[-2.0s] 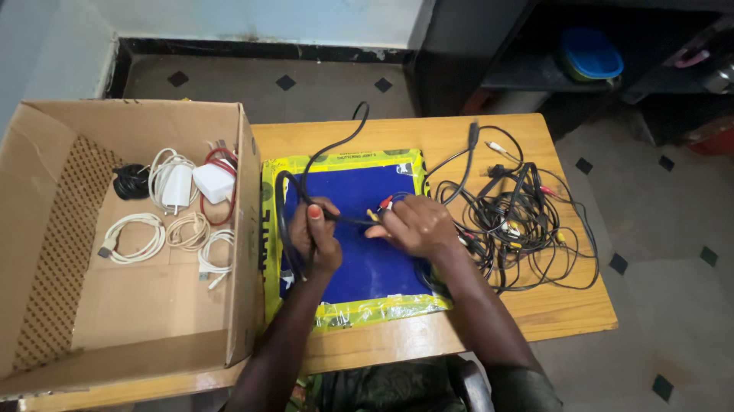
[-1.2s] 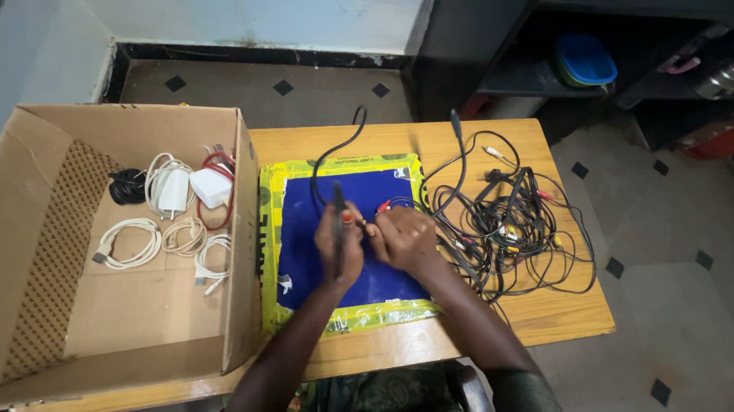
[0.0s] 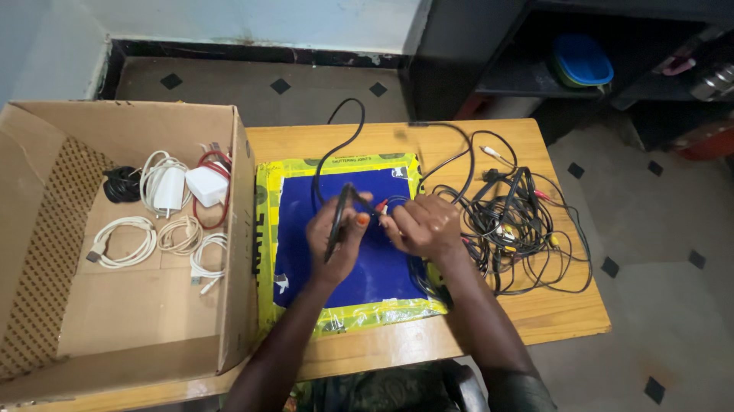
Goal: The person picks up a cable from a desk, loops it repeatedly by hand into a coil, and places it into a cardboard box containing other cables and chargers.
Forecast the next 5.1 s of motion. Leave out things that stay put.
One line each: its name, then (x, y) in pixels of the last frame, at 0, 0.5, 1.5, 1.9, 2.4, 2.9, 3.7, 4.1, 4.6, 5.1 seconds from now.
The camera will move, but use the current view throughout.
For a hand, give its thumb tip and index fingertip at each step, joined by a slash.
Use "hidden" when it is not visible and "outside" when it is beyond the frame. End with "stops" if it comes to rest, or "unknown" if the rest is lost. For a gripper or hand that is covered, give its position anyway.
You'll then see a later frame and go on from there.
thick black HDMI cable: (350, 195) (388, 147) (391, 220) (381, 214) (389, 222) (384, 203) (394, 219) (399, 220) (397, 227) (387, 227)
small yellow cloth: hidden (427, 211) (413, 212) (429, 228) (402, 209) (405, 209) (411, 209) (429, 236) (405, 216) (387, 219)
left hand: (365, 217)/(361, 216) (306, 204)/(284, 193) (385, 226)/(379, 208) (369, 216)/(349, 199) (382, 226)/(372, 214) (358, 214)/(350, 204) (377, 229)/(372, 219) (370, 226)/(348, 215) (384, 234)/(364, 227) (386, 236)/(369, 228)
right hand: (384, 212)/(405, 222) (415, 183)/(436, 205) (419, 194)/(432, 213) (427, 200)/(439, 221) (410, 204)/(420, 221) (425, 192)/(433, 212) (412, 200)/(429, 219) (442, 202)/(449, 222) (416, 208)/(426, 220) (400, 218)/(412, 223)

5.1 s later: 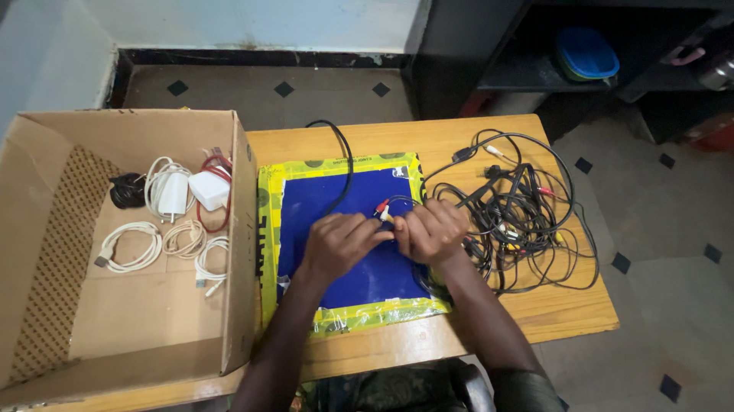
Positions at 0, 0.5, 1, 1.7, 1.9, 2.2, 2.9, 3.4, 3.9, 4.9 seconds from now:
thick black HDMI cable: (390, 227) (395, 218) (405, 229) (392, 232) (381, 227) (395, 239) (387, 239) (452, 205) (456, 184) (458, 182)
small yellow cloth: (390, 219) (411, 211) (432, 231) (403, 223) (384, 227) (409, 227) (405, 226) hidden hidden hidden
left hand: (388, 235)/(372, 228) (352, 204)/(346, 222) (362, 209)/(350, 224) (360, 205)/(349, 227) (374, 214)/(363, 233) (360, 207)/(351, 227) (350, 201)/(338, 227) (355, 203)/(348, 219) (366, 211)/(353, 231) (354, 215)/(345, 238)
right hand: (403, 218)/(415, 223) (425, 208)/(433, 221) (451, 211)/(448, 226) (416, 218)/(423, 228) (391, 220)/(406, 233) (425, 222)/(434, 237) (415, 216)/(428, 234) (387, 217)/(406, 237) (386, 212)/(402, 234) (377, 222)/(394, 242)

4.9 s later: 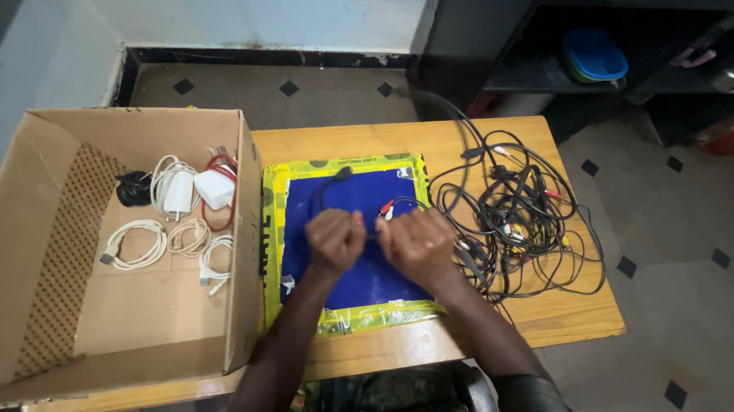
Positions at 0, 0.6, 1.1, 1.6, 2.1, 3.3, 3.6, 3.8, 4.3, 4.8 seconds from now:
thick black HDMI cable: (463, 177) (449, 154) (431, 139) (426, 138) (425, 134) (416, 132) (409, 136) (411, 139) (379, 161) (376, 172)
small yellow cloth: hidden hidden hidden (391, 224) (393, 212) (414, 208) (399, 228) (394, 231) (382, 238) (384, 224)
left hand: (358, 211)/(349, 233) (353, 212)/(347, 233) (332, 204)/(330, 230) (335, 201)/(337, 225) (304, 187)/(321, 204) (311, 202)/(322, 221) (356, 231)/(347, 241) (322, 208)/(329, 228) (385, 238)/(362, 247) (385, 224)/(367, 225)
right hand: (381, 217)/(398, 237) (381, 223)/(400, 242) (397, 213)/(409, 236) (400, 210)/(411, 234) (399, 202)/(410, 224) (425, 193)/(429, 217) (408, 212)/(419, 233) (411, 203)/(421, 223) (390, 226)/(395, 233) (389, 208)/(397, 226)

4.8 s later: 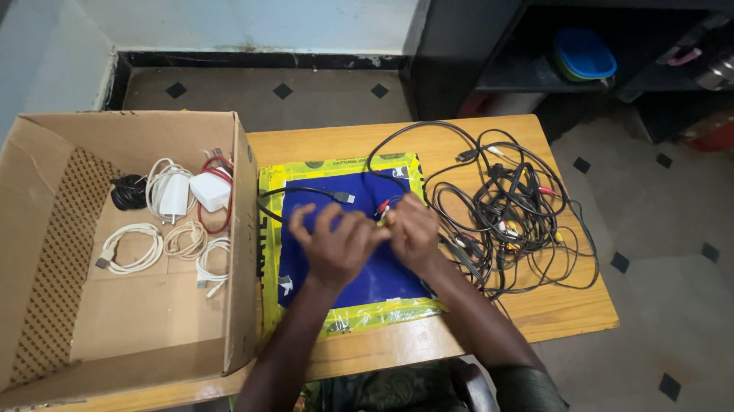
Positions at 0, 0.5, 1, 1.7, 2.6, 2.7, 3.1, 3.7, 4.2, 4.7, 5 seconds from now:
thick black HDMI cable: (373, 172) (374, 181) (347, 211) (332, 202) (343, 257) (342, 257) (272, 191) (203, 228) (231, 178) (218, 140) (214, 191)
small yellow cloth: (382, 223) (377, 218) (349, 197) (352, 177) (362, 164) (318, 192) (334, 187) (355, 180) (353, 188) (351, 196) (359, 189)
left hand: (382, 223)/(365, 225) (322, 215)/(328, 226) (326, 197)/(323, 226) (314, 221)/(275, 196) (306, 214)/(318, 208) (307, 216)/(317, 209) (285, 191)/(255, 186) (277, 197)/(295, 182) (337, 185)/(350, 182) (285, 178)/(311, 187) (324, 191)/(346, 206)
right hand: (386, 208)/(394, 225) (388, 201)/(388, 215) (359, 179)/(366, 201) (366, 157)/(368, 187) (379, 143)/(349, 167) (325, 183)/(317, 191) (345, 167)/(347, 181) (356, 170)/(355, 174) (355, 176)/(354, 188) (351, 182)/(358, 195) (351, 182)/(352, 199)

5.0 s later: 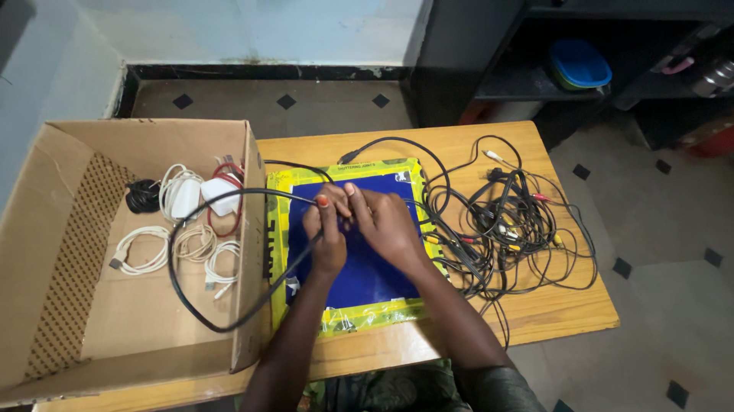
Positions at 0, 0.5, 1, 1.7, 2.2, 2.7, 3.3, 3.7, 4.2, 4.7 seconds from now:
thick black HDMI cable: (218, 199) (186, 187) (137, 122) (169, 155) (167, 182) (158, 193) (171, 183) (191, 162) (191, 153) (232, 73)
small yellow cloth: (357, 196) (370, 186) (366, 192) hidden hidden hidden (399, 177) (408, 189) (408, 226) (399, 247)
left hand: (323, 198)/(344, 213) (304, 192)/(317, 202) (303, 192)/(323, 202) (303, 192)/(321, 200) (319, 199)/(336, 204) (341, 206)/(354, 199) (349, 191)/(366, 196) (367, 162)/(381, 180) (366, 163)/(380, 181) (386, 140)/(380, 172)
right hand: (349, 189)/(350, 206) (372, 173)/(375, 191) (369, 177)/(374, 203) (402, 150)/(397, 185) (401, 162)/(389, 194) (413, 152)/(398, 186) (399, 164)/(392, 172) (410, 178)/(395, 194) (389, 194)/(392, 207) (426, 172)/(422, 193)

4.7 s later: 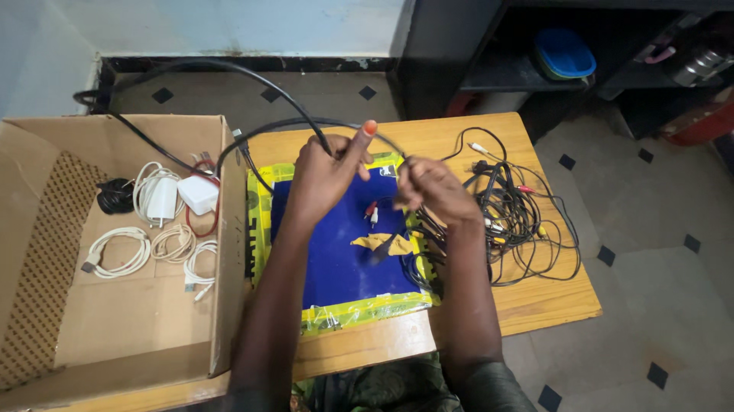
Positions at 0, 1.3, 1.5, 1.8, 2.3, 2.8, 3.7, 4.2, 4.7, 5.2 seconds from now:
thick black HDMI cable: (206, 62) (364, 179) (339, 156) (378, 136) (396, 186) (378, 170) (381, 161) (419, 143) (439, 163) (433, 148)
left hand: (371, 132)/(365, 165) (333, 169)/(334, 173) (281, 158)/(293, 164) (352, 176)/(366, 195) (389, 199)/(386, 198) (356, 184)/(345, 183) (357, 155)/(377, 161) (407, 181)/(401, 175) (402, 213)/(404, 193) (388, 209)/(368, 203)
right hand: (413, 164)/(410, 185) (417, 180)/(399, 186) (403, 203)/(403, 218) (488, 152)/(475, 147) (464, 159)/(511, 118) (396, 168)/(387, 145) (420, 202)/(414, 218) (525, 153)/(518, 158) (526, 143)/(521, 138) (408, 148)/(410, 142)

